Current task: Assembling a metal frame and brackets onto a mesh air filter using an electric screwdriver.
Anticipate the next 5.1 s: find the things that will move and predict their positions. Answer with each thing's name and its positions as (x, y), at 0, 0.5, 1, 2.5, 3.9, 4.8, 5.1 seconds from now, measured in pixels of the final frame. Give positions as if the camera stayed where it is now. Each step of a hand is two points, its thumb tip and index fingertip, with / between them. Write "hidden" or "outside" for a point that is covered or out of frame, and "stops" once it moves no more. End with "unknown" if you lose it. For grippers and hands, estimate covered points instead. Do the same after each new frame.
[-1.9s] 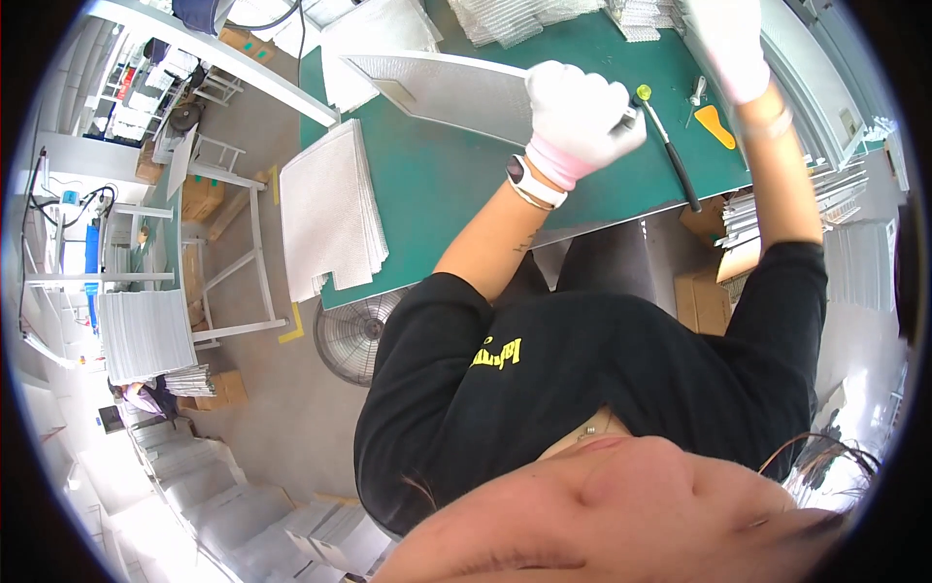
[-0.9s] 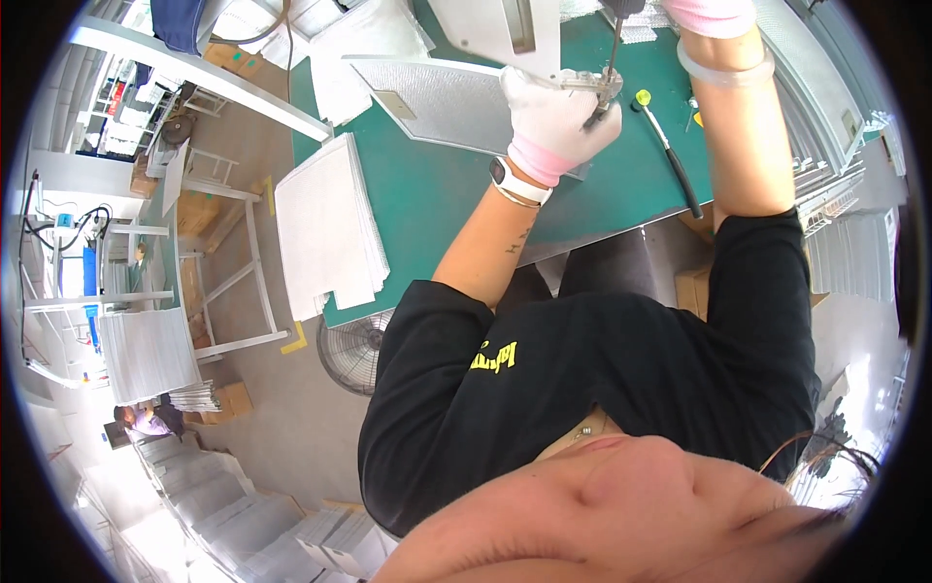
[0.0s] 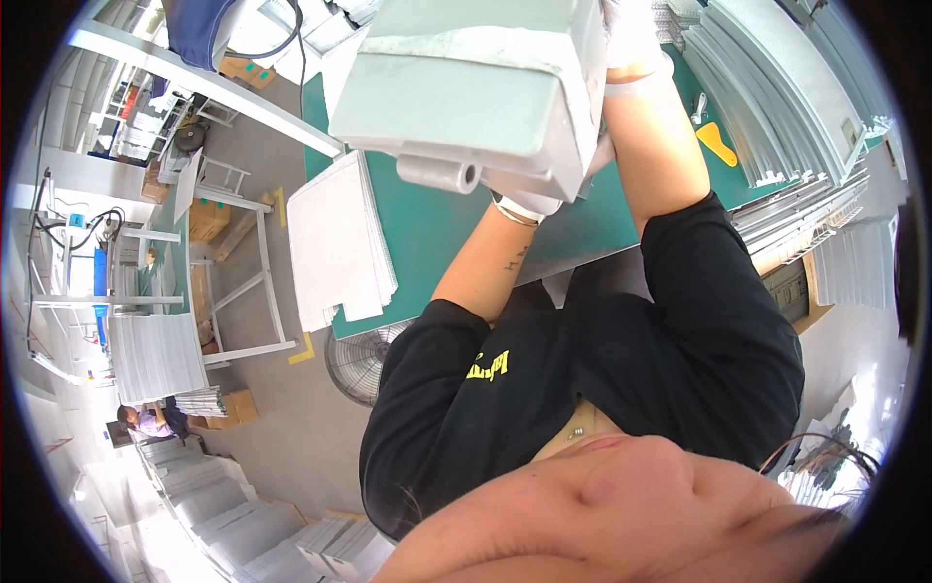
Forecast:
metal-framed mesh air filter: (448, 131) (445, 134) (475, 243) (611, 295) (565, 287) (796, 65) (773, 57)
electric screwdriver on support arm: (603, 49) (603, 54) (569, 72) (615, 88) hidden hidden (707, 11)
left hand: (607, 121)/(591, 128) (587, 151)/(582, 136) (486, 347)/(488, 332) (586, 304)/(587, 274) (551, 249)/(533, 229) (372, 292)/(332, 286) (353, 303)/(331, 288)

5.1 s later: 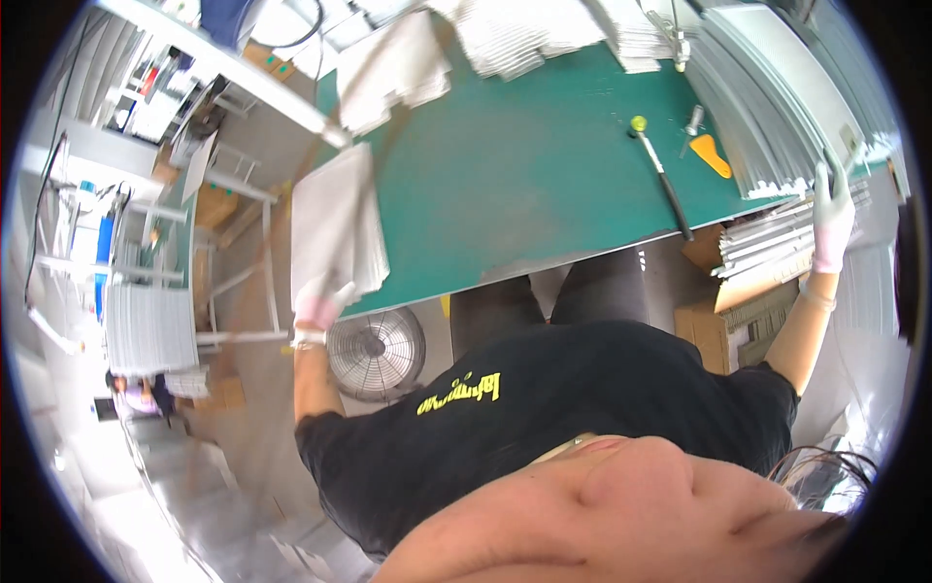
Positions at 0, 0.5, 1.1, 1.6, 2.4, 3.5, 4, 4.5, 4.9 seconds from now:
notched metal mesh sheet: (332, 222) (378, 204) (498, 198) (507, 194) (498, 192) hidden hidden hidden hidden
notched metal mesh sheet: (390, 66) (390, 66) (390, 66) (398, 68) (478, 182) (495, 189) (503, 185) stops
left hand: (346, 283)/(327, 268) (412, 280)/(385, 256) (372, 102)/(355, 115) (343, 85)/(338, 76) (455, 254)/(425, 232) (475, 250)/(450, 221) (486, 145)/(478, 128) (478, 25)/(489, 32) (466, 34)/(465, 38)
right hand: (822, 166)/(827, 150) (661, 188)/(658, 164) (559, 187)/(536, 172) (563, 190)/(541, 175) (554, 217)/(569, 158) (560, 216)/(570, 178) (519, 80)/(547, 48) (499, 47)/(524, 14) (509, 32)/(526, 12)

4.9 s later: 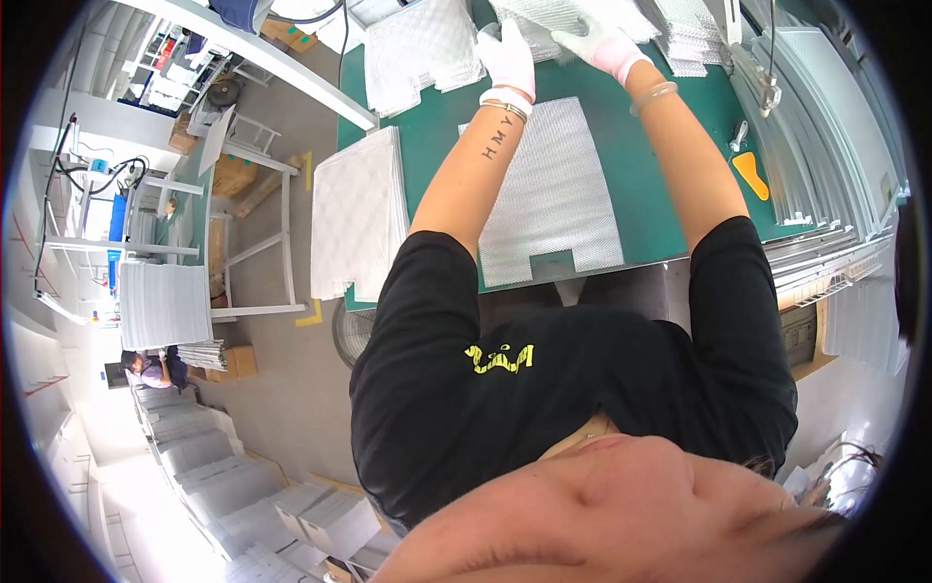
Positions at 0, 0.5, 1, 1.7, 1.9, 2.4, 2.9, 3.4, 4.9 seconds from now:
notched metal mesh sheet: (565, 15) (542, 16) (553, 19) (552, 13) (563, 26) (557, 27) (503, 5) (451, 87) (488, 193)
left hand: (501, 23)/(499, 26) outside outside outside outside outside (342, 31)/(346, 16) (228, 204)/(236, 203) (403, 260)/(405, 238)
right hand: (548, 24)/(565, 2) (551, 26)/outside (587, 147)/(591, 135) (586, 202)/(586, 182) (587, 210)/(587, 189) (622, 87)/(638, 68) (639, 15)/outside (676, 69)/(650, 44) (592, 128)/(572, 91)

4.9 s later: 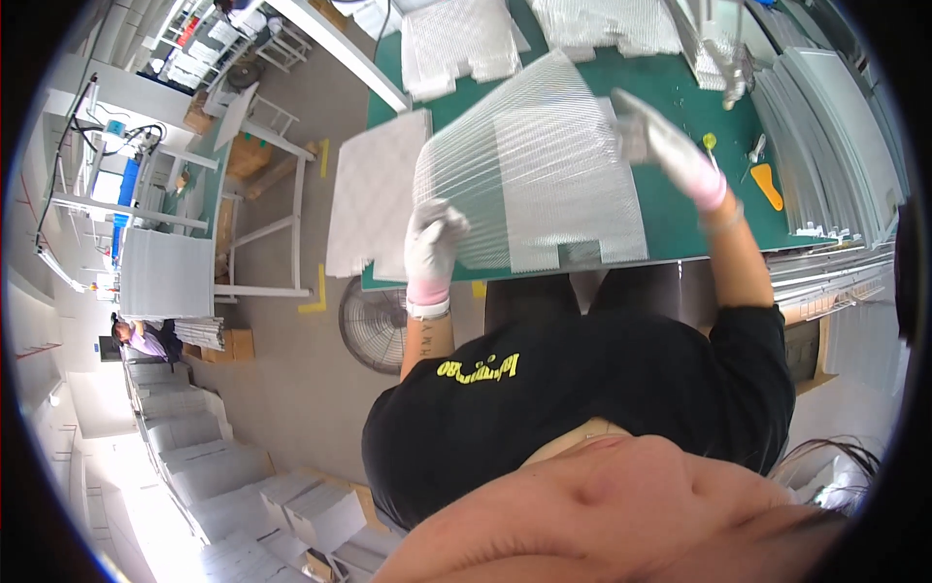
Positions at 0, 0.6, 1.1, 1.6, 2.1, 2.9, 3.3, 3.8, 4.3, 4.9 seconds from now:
notched metal mesh sheet: (532, 175) (567, 178) (573, 183) (575, 184) (573, 184) (571, 179) (571, 179) (571, 179) (571, 179) hidden
notched metal mesh sheet: (456, 41) (456, 41) (456, 41) (456, 41) (456, 41) (456, 41) (456, 41) (468, 42) (485, 43) (561, 161)
left hand: (439, 226)/(444, 205) (529, 218)/(497, 187) (538, 213)/(505, 186) (537, 215)/(507, 186) (537, 217)/(500, 187) (536, 221)/(517, 179) (520, 207)/(499, 173) (471, 270)/(451, 241) (477, 248)/(468, 222) (529, 218)/(485, 182)
right hand: (646, 124)/(626, 90) (637, 215)/(646, 175) (637, 211)/(646, 176) (632, 216)/(638, 186) (633, 217)/(639, 191) (709, 42)/(714, 44) (715, 19)/(722, 9) (515, 40)/(525, 38) outside (647, 222)/(647, 191)

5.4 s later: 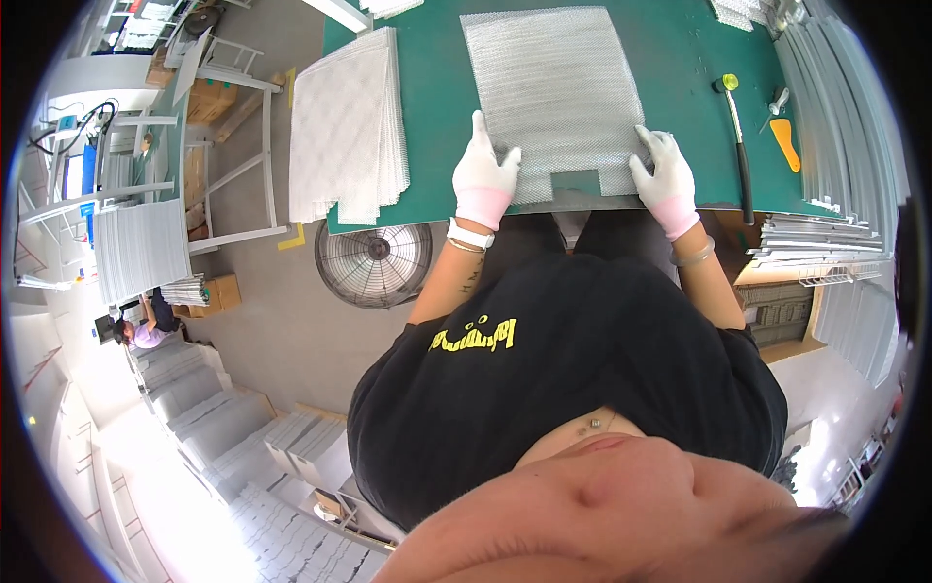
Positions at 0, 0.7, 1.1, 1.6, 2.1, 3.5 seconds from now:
notched metal mesh sheet: outside outside outside outside outside (557, 92)
left hand: (518, 152)/(471, 112) (515, 154)/(471, 116) (510, 159)/(489, 119) (498, 145)/(484, 119) (474, 143)/(446, 106) (524, 152)/(479, 108)
right hand: (636, 156)/(640, 127) (638, 160)/(639, 130) (616, 169)/(625, 124) outside outside (635, 135)/(653, 85)

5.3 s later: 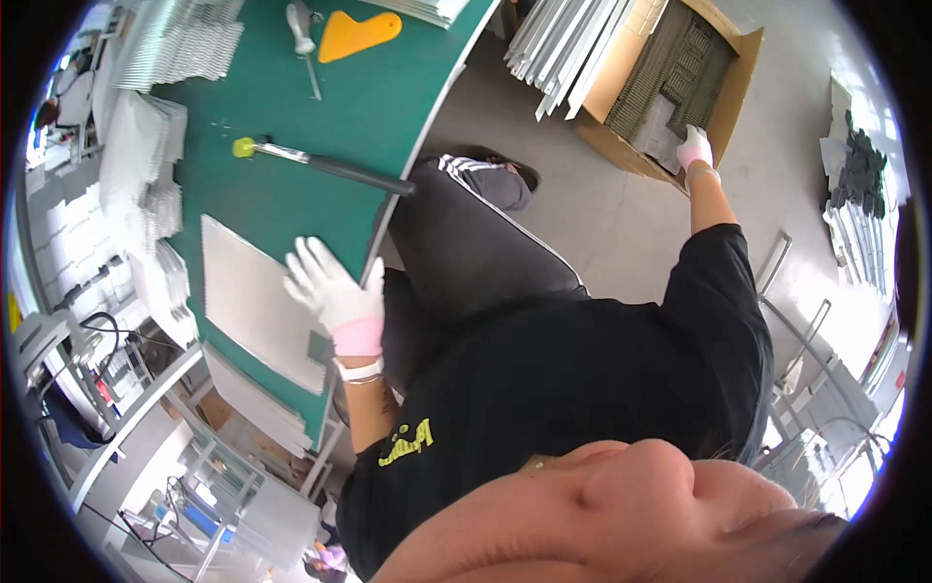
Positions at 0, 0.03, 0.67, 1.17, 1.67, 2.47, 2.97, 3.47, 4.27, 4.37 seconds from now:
notched metal mesh sheet: (259, 296) (259, 296) (259, 296) (259, 296) (297, 295) (315, 316) stops
bunch of gray brackets: hidden hidden (673, 124) (557, 142) hidden hidden hidden hidden hidden hidden
left hand: (379, 258)/(313, 236) (378, 261)/(312, 237) (373, 271)/(304, 249) (390, 264)/(316, 237) (326, 332)/(290, 321) (385, 350)/(400, 338) (381, 356)/(390, 345) (386, 349)/(394, 340) stops
right hand: (680, 138)/(680, 122) (683, 140)/(684, 122) (676, 135)/(680, 119) (548, 162)/(552, 108) (264, 57)/(235, 47) (415, 333)/(409, 329) (408, 330)/(405, 323) (405, 329)/(406, 326) (402, 338)/(407, 337) (402, 336)/(405, 333)

